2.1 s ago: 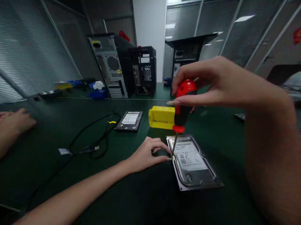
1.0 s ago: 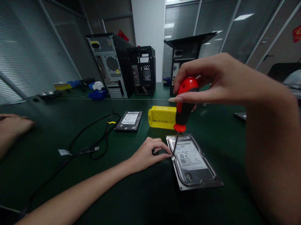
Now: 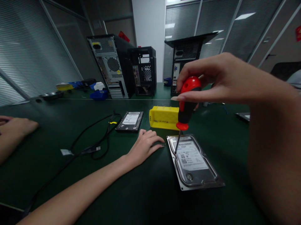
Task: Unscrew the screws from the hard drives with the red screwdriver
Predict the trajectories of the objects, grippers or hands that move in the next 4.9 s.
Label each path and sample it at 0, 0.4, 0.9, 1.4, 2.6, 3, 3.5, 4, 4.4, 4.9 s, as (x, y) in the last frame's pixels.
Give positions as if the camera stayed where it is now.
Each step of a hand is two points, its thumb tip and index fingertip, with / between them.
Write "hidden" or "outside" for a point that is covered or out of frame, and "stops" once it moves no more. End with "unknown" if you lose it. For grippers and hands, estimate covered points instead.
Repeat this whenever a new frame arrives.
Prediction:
red and black screwdriver: (186, 109) (186, 110) (186, 109) (186, 109) (186, 110) (186, 115) (191, 116) (190, 115) (195, 112) (196, 112)
left hand: (163, 146)/(163, 143) (165, 146)/(165, 146) (165, 145)/(164, 145) (168, 153)/(167, 150) (173, 155)/(168, 151) (174, 157)/(169, 151) (177, 163)/(171, 157) (174, 160)/(172, 150) (168, 159)/(167, 156) (166, 155)/(166, 155)
right hand: (180, 103)/(179, 94) (179, 102)/(178, 94) (180, 102)/(179, 95) (180, 103)/(180, 94) (179, 106)/(178, 94) (178, 115)/(177, 102) (186, 119)/(184, 104) (184, 116)/(178, 104) (192, 109)/(189, 100) (192, 110)/(186, 99)

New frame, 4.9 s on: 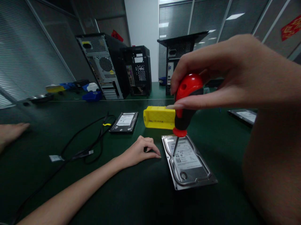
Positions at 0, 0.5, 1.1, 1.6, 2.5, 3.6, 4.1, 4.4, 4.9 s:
left hand: (161, 157)/(160, 156) (165, 154)/(167, 154) (164, 156)/(166, 155) (164, 156)/(168, 156) (162, 158)/(168, 155) (163, 155)/(165, 152) (166, 157)/(166, 153) (167, 158)/(167, 155) (172, 160)/(168, 156)
right hand: (179, 111)/(175, 99) (180, 111)/(177, 98) (179, 112)/(177, 95) (180, 113)/(178, 96) (175, 112)/(173, 98) (176, 111)/(173, 96) (172, 109)/(171, 98) stops

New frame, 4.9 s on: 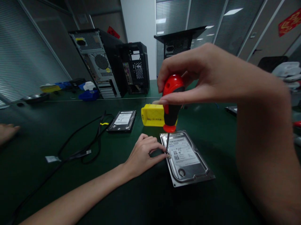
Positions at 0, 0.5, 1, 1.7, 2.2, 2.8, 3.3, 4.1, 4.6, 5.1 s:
left hand: (168, 156)/(165, 153) (166, 156)/(164, 152) (163, 155)/(164, 153) (163, 155)/(163, 153) (163, 156)/(163, 153) (163, 156)/(164, 153) (169, 158)/(165, 154) (163, 148)/(166, 150) (163, 151)/(167, 149) (163, 152)/(167, 150)
right hand: (162, 105)/(163, 94) (162, 106)/(164, 94) (162, 106)/(164, 95) (161, 106)/(163, 95) (161, 105)/(164, 95) (160, 107)/(163, 95) (160, 107)/(162, 97) (169, 102)/(150, 101) (164, 96)/(169, 102) (164, 87)/(168, 105)

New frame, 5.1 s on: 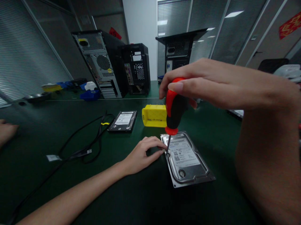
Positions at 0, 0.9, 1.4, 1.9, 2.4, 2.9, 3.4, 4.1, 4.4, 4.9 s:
red and black screwdriver: (175, 113) (171, 113) (171, 114) (174, 113) (175, 114) (175, 114) (171, 115) (166, 112) (169, 113) (170, 113)
left hand: (164, 153)/(168, 151) (164, 154)/(165, 153) (164, 155)/(165, 153) (164, 157)/(166, 153) (165, 162)/(166, 153) stops
right hand: (167, 87)/(170, 106) (162, 95)/(157, 99) (165, 91)/(156, 103) (167, 80)/(162, 103) (161, 100)/(174, 106) (166, 93)/(164, 101) (157, 104)/(152, 105) (154, 102)/(148, 93) (159, 108)/(153, 98) (162, 102)/(153, 99)

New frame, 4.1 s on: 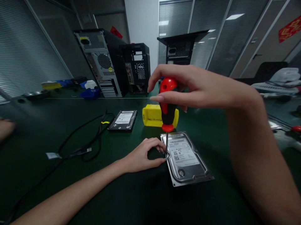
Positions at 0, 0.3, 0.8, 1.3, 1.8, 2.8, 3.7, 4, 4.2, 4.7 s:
red and black screwdriver: (168, 112) (170, 112) (171, 113) (172, 112) (179, 114) (167, 113) (168, 112) (170, 113) (171, 114) (170, 118)
right hand: (157, 101)/(150, 92) (161, 108)/(155, 98) (164, 102)/(155, 98) (164, 106)/(164, 103) (166, 104)/(173, 109) (157, 97)/(147, 100) (163, 89)/(145, 94) (157, 91)/(159, 103) (163, 89)/(167, 106) (162, 94)/(144, 105)

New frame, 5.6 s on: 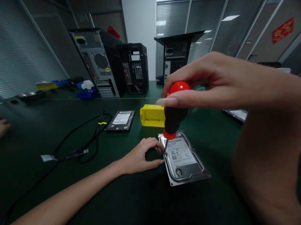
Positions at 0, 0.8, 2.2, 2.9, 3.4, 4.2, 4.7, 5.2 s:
red and black screwdriver: (174, 117) (176, 113) (179, 109) (176, 109) (191, 96) (223, 76) (224, 78) (223, 80)
left hand: (163, 162)/(164, 153) (176, 192)/(163, 152) (146, 114)/(141, 102) (148, 117)/(148, 109) (164, 127)/(164, 128) (173, 121)/(173, 124) (172, 120)/(172, 123) (172, 121)/(175, 121)
right hand: (165, 105)/(180, 111) (160, 98)/(176, 106) (162, 89)/(177, 101) (162, 96)/(171, 99) (185, 80)/(176, 74) (219, 58)/(217, 63) (221, 60)/(217, 63) (221, 63)/(216, 66)

